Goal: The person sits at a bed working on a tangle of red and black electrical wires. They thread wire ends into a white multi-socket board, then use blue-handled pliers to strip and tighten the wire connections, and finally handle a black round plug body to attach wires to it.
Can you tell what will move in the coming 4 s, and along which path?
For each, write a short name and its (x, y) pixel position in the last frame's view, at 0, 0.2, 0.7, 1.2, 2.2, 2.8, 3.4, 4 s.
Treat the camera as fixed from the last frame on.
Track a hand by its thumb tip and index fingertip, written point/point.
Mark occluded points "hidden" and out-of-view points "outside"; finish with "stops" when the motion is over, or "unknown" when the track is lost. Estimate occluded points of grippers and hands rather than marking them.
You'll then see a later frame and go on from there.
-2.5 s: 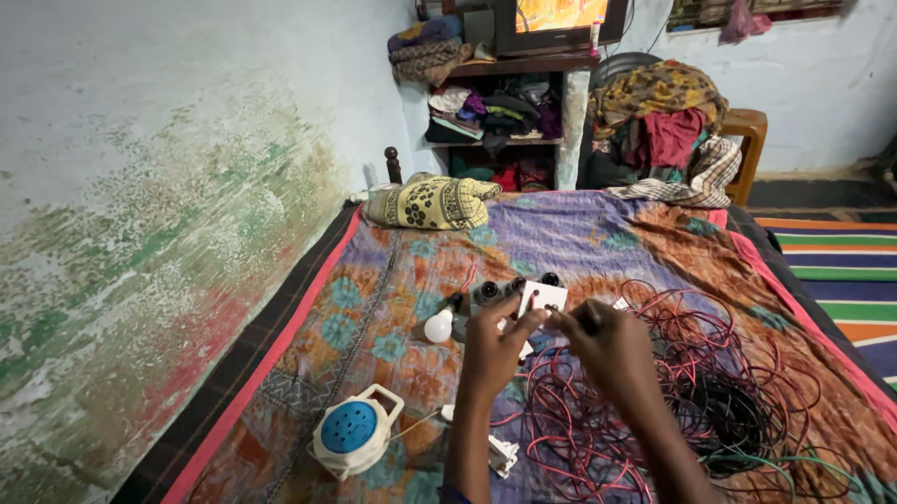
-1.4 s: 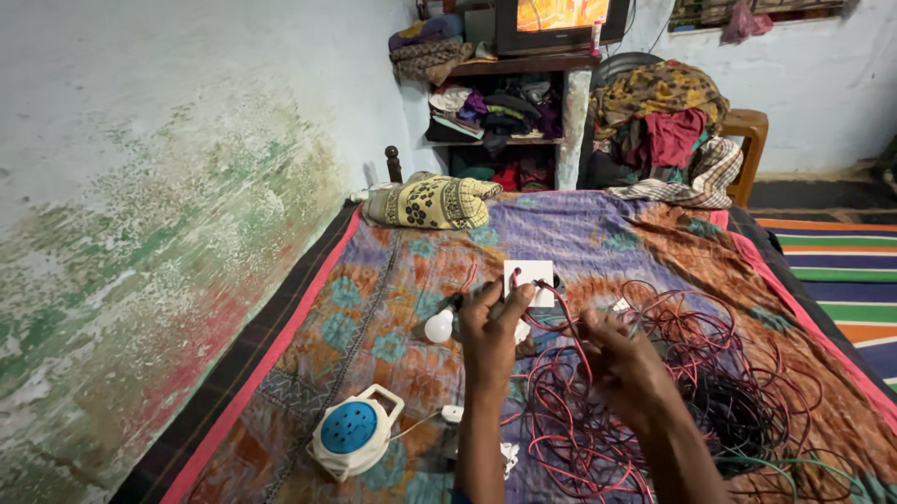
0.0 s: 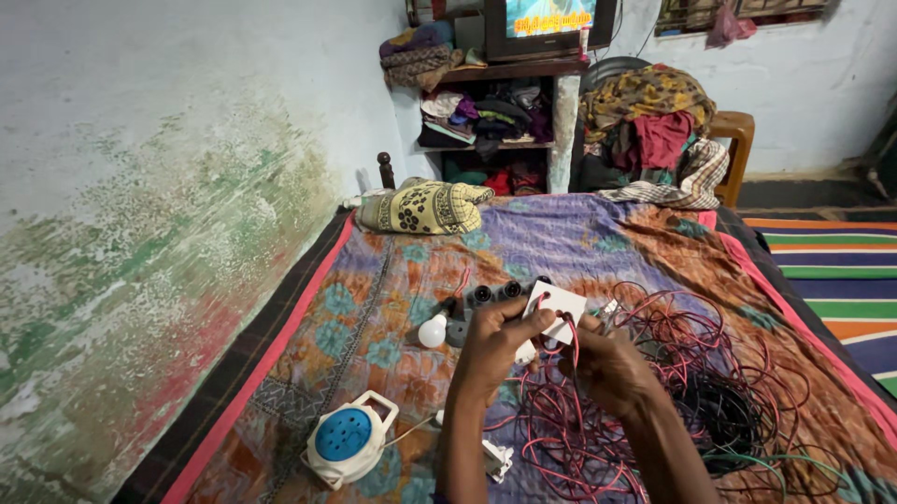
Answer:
red and black electrical wire: (576, 357) (569, 360) (580, 366) (580, 366) (582, 372) (583, 365) (573, 361) (567, 374)
left hand: (550, 314)/(561, 309) (551, 315)/(560, 313) (555, 310)/(558, 317) (549, 305)/(553, 310) (553, 313)/(556, 313) (551, 311)/(554, 306) (536, 313)/(531, 306) (535, 315)/(530, 293)
right hand: (568, 327)/(571, 331) (577, 334)/(576, 329) (584, 316)/(563, 324) (573, 339)/(559, 323) (578, 315)/(572, 318) (581, 319)/(566, 302) (579, 316)/(581, 290) (552, 318)/(556, 307)

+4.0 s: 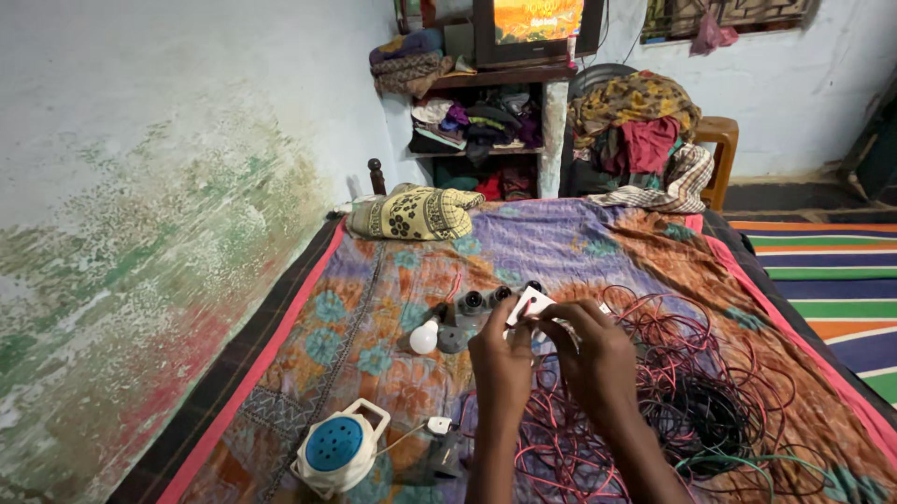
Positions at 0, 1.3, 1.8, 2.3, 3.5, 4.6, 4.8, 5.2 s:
white square socket board: (531, 307) (518, 309) (518, 313) (523, 311) (503, 325) (566, 304) (569, 296) (603, 283)
red and black electrical wire: (558, 378) (553, 371) (556, 369) (566, 367) (533, 393) (591, 385) (594, 385) (619, 380)
left hand: (526, 320)/(520, 297) (520, 313)/(525, 305) (520, 318)/(526, 315) (529, 314)/(534, 314) (509, 313)/(504, 319) (568, 300)/(561, 305) (577, 298)/(564, 299) (610, 282)/(598, 281)
right hand: (542, 323)/(546, 311) (559, 324)/(552, 322) (568, 304)/(563, 304) (568, 311)/(554, 307) (518, 351)/(513, 342) (606, 309)/(591, 310) (596, 315)/(584, 313) (634, 290)/(624, 289)

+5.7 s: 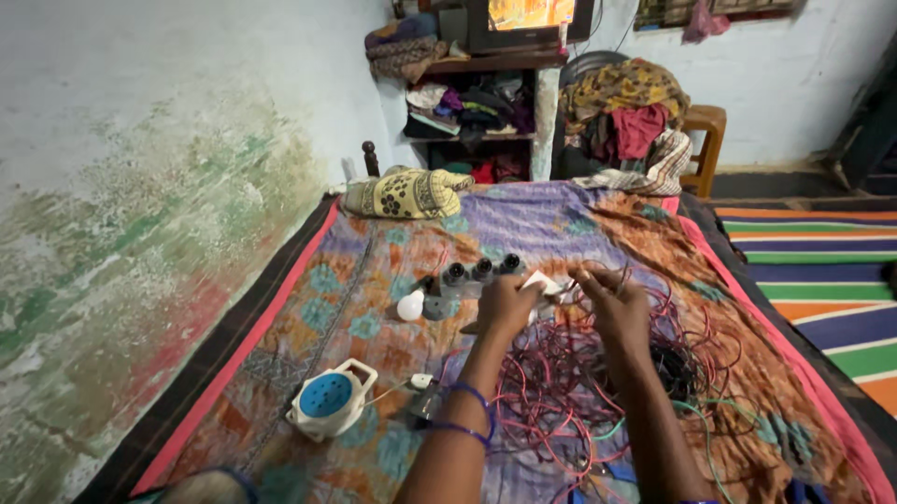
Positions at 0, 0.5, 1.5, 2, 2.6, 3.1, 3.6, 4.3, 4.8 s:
white square socket board: (541, 286) (568, 292) hidden hidden hidden hidden hidden hidden hidden
red and black electrical wire: (580, 347) (588, 355) (577, 365) (584, 362) (584, 359) (581, 358) (607, 364) (613, 380) (613, 379)
left hand: (547, 283)/(533, 277) (570, 283)/(563, 268) (574, 303)/(578, 304) (588, 300)/(592, 304) (571, 291)/(575, 291) (574, 288)/(577, 279) (611, 296)/(602, 293) (595, 292)/(590, 293) (601, 294)/(596, 292)
right hand: (581, 275)/(574, 270) (601, 288)/(594, 288) (590, 302)/(584, 304) (601, 295)/(613, 297) (613, 289)/(613, 285) (583, 285)/(593, 279) (625, 289)/(622, 303) (720, 450)/(719, 462) (692, 448)/(714, 450)

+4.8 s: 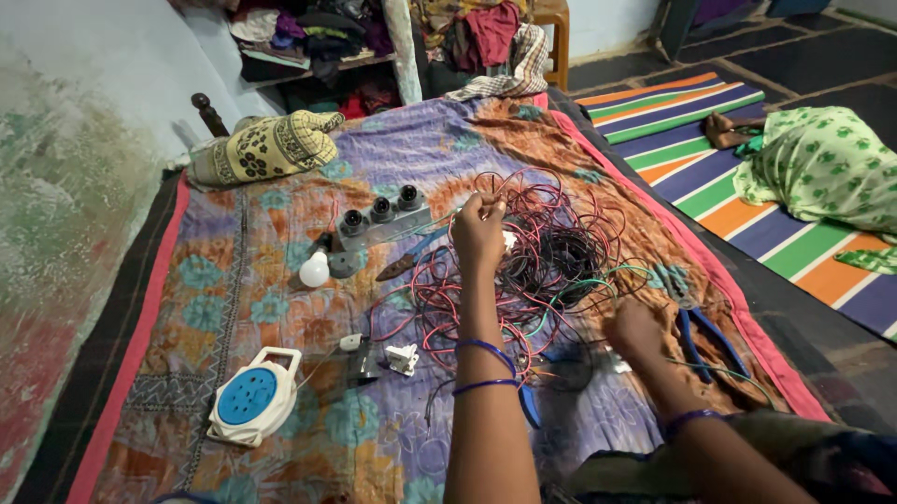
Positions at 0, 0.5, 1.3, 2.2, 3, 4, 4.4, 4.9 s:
red and black electrical wire: (530, 277) (527, 279) (519, 278) (484, 280) (487, 286) (481, 282) (476, 280) (473, 283)
large blue-handled pliers: (698, 330) (698, 330) (720, 287) (500, 221) (500, 210) (488, 225) (483, 219) (482, 198)
left hand: (502, 202)/(497, 202) (502, 218)/(501, 218) (491, 236)/(494, 230) (447, 230)/(443, 232) (451, 236)/(449, 231) (440, 228)/(439, 219) (430, 218)/(435, 207) (422, 227)/(421, 221)
right hand: (602, 313)/(619, 307) (674, 294)/(687, 298) (664, 301)/(662, 306) (531, 279)/(526, 255) (548, 261)/(521, 240) (534, 281)/(525, 285) (528, 272)/(517, 276) (541, 247)/(529, 231)

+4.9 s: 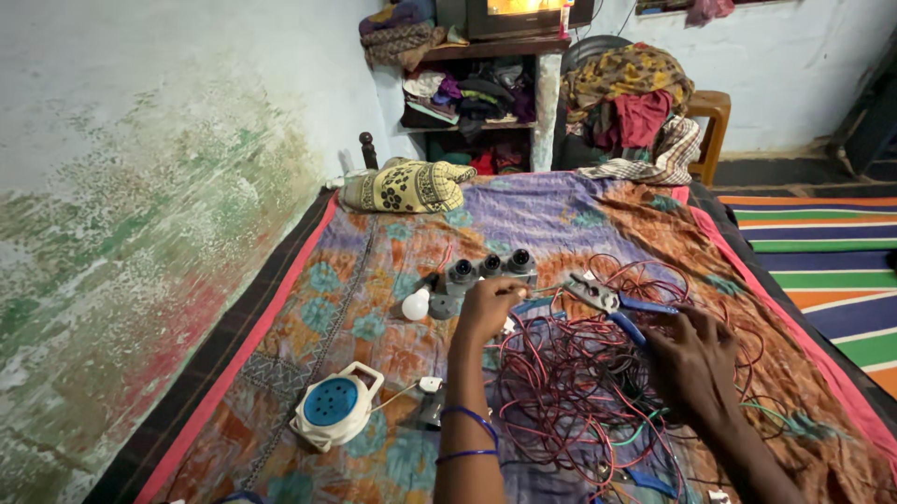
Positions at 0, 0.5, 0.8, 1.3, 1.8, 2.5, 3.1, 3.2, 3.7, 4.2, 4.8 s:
large blue-handled pliers: (619, 308) (605, 325) (604, 323) (609, 316) (603, 319) (604, 324) (603, 329) (610, 327) (608, 305) (587, 302) (586, 303)
left hand: (525, 292)/(525, 286) (540, 307)/(542, 302) (545, 308)/(548, 302) (535, 307)/(538, 304) (539, 305)/(542, 302) (536, 297)/(539, 289) (532, 292)/(531, 284) (521, 296)/(517, 288) (519, 287)/(512, 280) (525, 287)/(519, 283) (531, 285)/(521, 283)
right hand: (649, 349)/(640, 328) (641, 371)/(624, 337) (639, 368)/(621, 335) (645, 352)/(631, 333) (651, 357)/(628, 339) (633, 359)/(627, 350) (636, 358)/(628, 376) (640, 361)/(643, 380) (634, 348)/(632, 330) (614, 342)/(602, 321) (630, 348)/(611, 318)

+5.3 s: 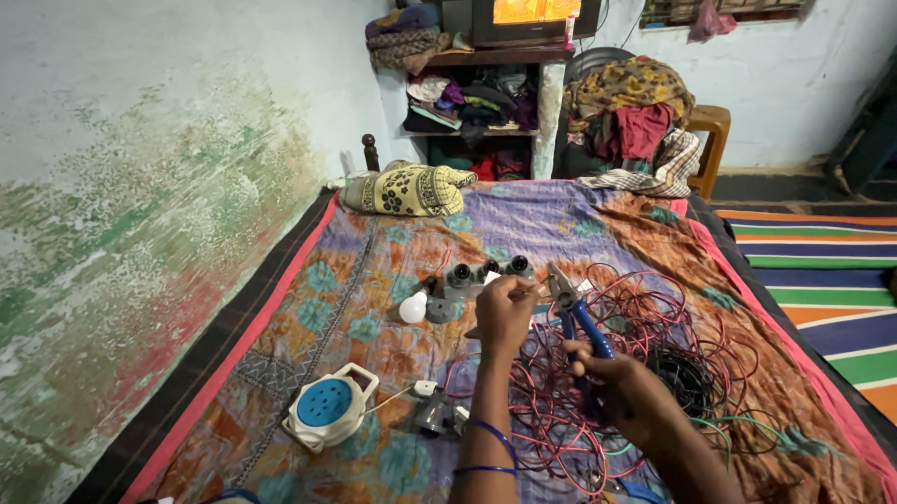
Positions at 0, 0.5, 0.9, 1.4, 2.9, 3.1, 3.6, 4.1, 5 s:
white square socket board: (492, 279) (475, 285) (480, 283) (483, 280) (479, 276) (471, 273) (483, 275) (484, 271) (494, 273)
large blue-handled pliers: (579, 322) (604, 312) (592, 319) (593, 315) (593, 311) (607, 311) (589, 316) (587, 313) (574, 315)
left hand: (538, 288)/(532, 286) (523, 292)/(515, 293) (527, 296)/(524, 289) (533, 294)/(525, 290) (527, 289)/(522, 287) (519, 286)/(514, 283) (529, 290)/(528, 286) (533, 285)/(529, 280) (534, 274)/(535, 267)
right hand: (584, 359)/(564, 352) (619, 362)/(618, 336) (612, 364)/(608, 343) (611, 349)/(610, 339) (617, 356)/(610, 347) (622, 360)/(608, 350) (613, 359)/(613, 342) (607, 348)/(614, 348) (586, 356)/(591, 349)

